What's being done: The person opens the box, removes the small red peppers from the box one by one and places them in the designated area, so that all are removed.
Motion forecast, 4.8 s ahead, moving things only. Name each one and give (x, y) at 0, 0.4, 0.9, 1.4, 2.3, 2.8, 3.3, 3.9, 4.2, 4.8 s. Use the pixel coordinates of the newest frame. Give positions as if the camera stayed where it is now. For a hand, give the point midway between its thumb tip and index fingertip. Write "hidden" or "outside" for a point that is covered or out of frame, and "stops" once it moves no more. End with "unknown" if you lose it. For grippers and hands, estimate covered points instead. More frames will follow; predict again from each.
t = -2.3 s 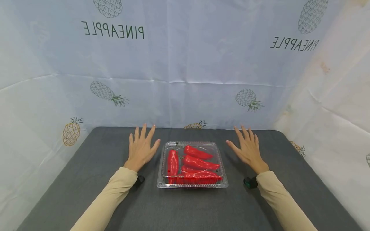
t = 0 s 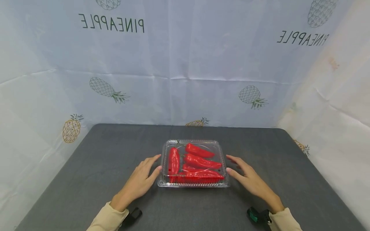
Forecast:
left hand: (160, 163) (161, 167) (159, 182) (160, 187) (160, 189) (160, 188) (160, 188) (159, 181) (161, 180) (162, 180)
right hand: (227, 164) (224, 171) (223, 173) (223, 173) (223, 174) (223, 174) (223, 173) (228, 175) (230, 178) (230, 185)

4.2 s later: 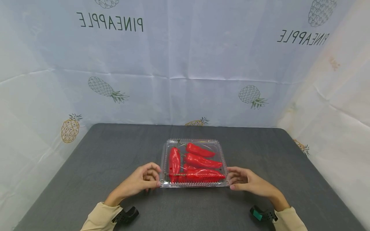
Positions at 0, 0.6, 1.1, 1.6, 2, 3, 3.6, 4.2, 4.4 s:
left hand: (160, 181) (161, 180) (161, 178) (163, 178) (162, 178) (162, 178) (163, 177) (164, 175) (166, 171)
right hand: (229, 178) (230, 185) (229, 186) (229, 186) (229, 186) (228, 187) (227, 188) (227, 184) (225, 179)

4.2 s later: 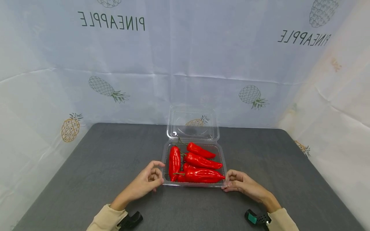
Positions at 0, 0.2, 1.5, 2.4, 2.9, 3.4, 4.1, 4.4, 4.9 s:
right hand: (227, 184) (225, 179) (227, 167) (205, 162) (198, 162) (196, 164) (194, 164) (194, 164) (198, 161)

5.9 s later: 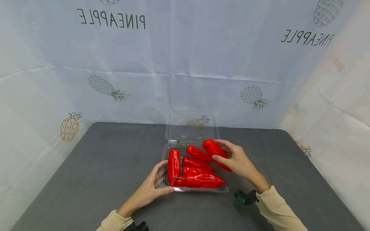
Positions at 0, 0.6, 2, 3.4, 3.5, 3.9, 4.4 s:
small red pepper: (217, 152) (226, 148) (233, 143) (230, 140) stops
right hand: (214, 151) (226, 144) (235, 138) (232, 137) stops

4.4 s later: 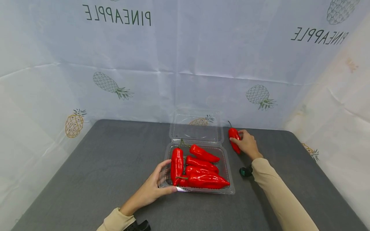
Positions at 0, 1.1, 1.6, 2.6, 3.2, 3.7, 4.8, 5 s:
right hand: (237, 136) (238, 138) (229, 140) (210, 151) (203, 157) (201, 157) (200, 159) (200, 160)

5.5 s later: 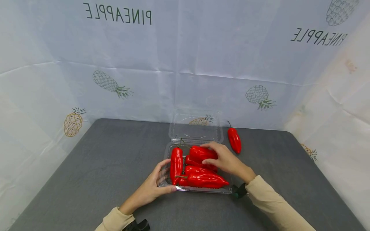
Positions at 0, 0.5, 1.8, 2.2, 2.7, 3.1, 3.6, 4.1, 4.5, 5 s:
small red pepper: (204, 154) (211, 146) (230, 137) (235, 135) (242, 134) (247, 134) (249, 136) (249, 136) (248, 137) (248, 139)
right hand: (202, 157) (210, 149) (232, 137) (238, 136) (246, 134) (251, 135) (252, 135) (253, 136) (251, 137) (252, 140)

